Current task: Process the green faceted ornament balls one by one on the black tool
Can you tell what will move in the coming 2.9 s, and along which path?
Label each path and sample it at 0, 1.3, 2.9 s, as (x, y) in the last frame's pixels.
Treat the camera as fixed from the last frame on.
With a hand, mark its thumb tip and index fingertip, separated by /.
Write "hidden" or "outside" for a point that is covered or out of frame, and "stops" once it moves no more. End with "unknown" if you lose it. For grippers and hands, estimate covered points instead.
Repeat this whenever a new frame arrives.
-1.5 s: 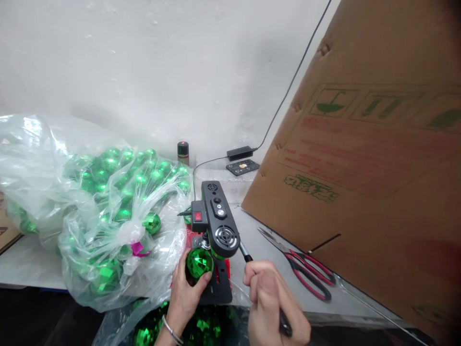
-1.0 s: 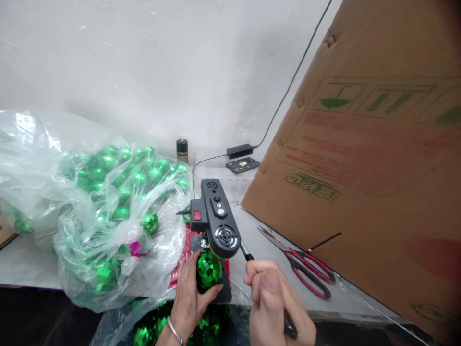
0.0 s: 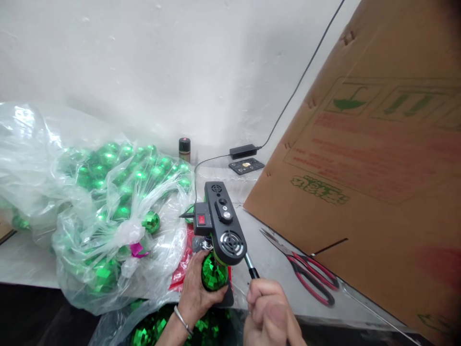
black drill press lever handle: (264, 297) (261, 296) (251, 297)
right hand: (271, 297)/(249, 326) (274, 298)/(249, 327) (262, 307)/(239, 324)

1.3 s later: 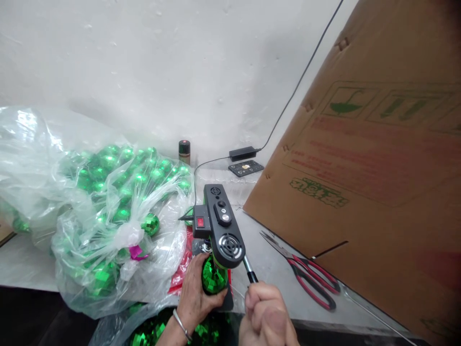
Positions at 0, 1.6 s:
black drill press lever handle: (261, 299) (251, 300)
right hand: (273, 302)/(248, 331) (262, 310)/(239, 328)

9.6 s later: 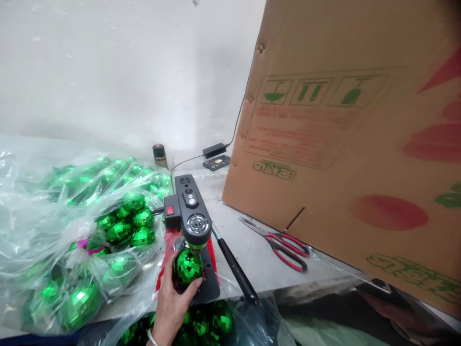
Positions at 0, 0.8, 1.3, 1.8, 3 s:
green faceted ornament ball: (188, 268) (197, 266) (199, 266) stops
black drill press lever handle: (236, 269) (236, 269) (246, 268) (246, 275) (246, 274)
left hand: (194, 271)/(176, 251) (203, 272)/(188, 250) (207, 272)/(191, 248) stops

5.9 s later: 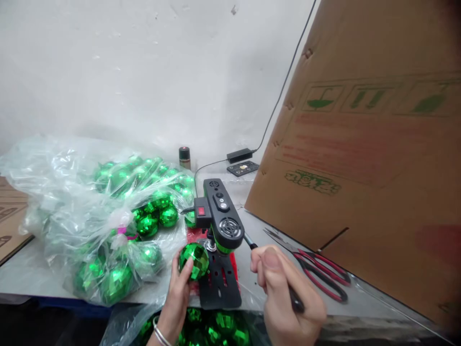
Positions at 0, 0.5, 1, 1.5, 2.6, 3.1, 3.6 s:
green faceted ornament ball: (194, 261) (210, 267) (218, 268) (221, 272) stops
left hand: (188, 254)/(186, 246) (217, 274)/(198, 251) (222, 280)/(205, 253) (228, 283)/(209, 257) (227, 284)/(212, 257) (230, 289)/(216, 255) (228, 284)/(214, 255)
right hand: (264, 250)/(253, 284) (262, 259)/(256, 291) (261, 254)/(256, 288) (264, 259)/(257, 295) unknown

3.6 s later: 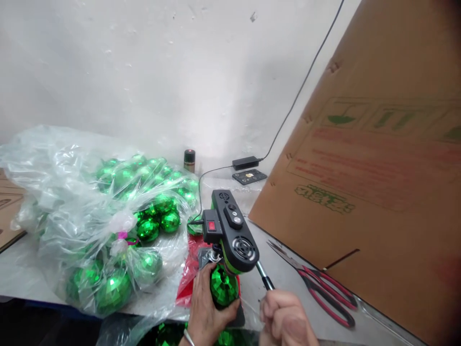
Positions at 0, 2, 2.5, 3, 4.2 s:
green faceted ornament ball: (170, 221) (170, 221) (175, 216) (167, 219) (217, 285)
black drill press lever handle: hidden hidden hidden (283, 312) (296, 317)
left hand: (229, 297)/(215, 265) (155, 226)/(158, 225) (183, 221)/(172, 214) (175, 218)/(161, 208) (223, 294)/(208, 262)

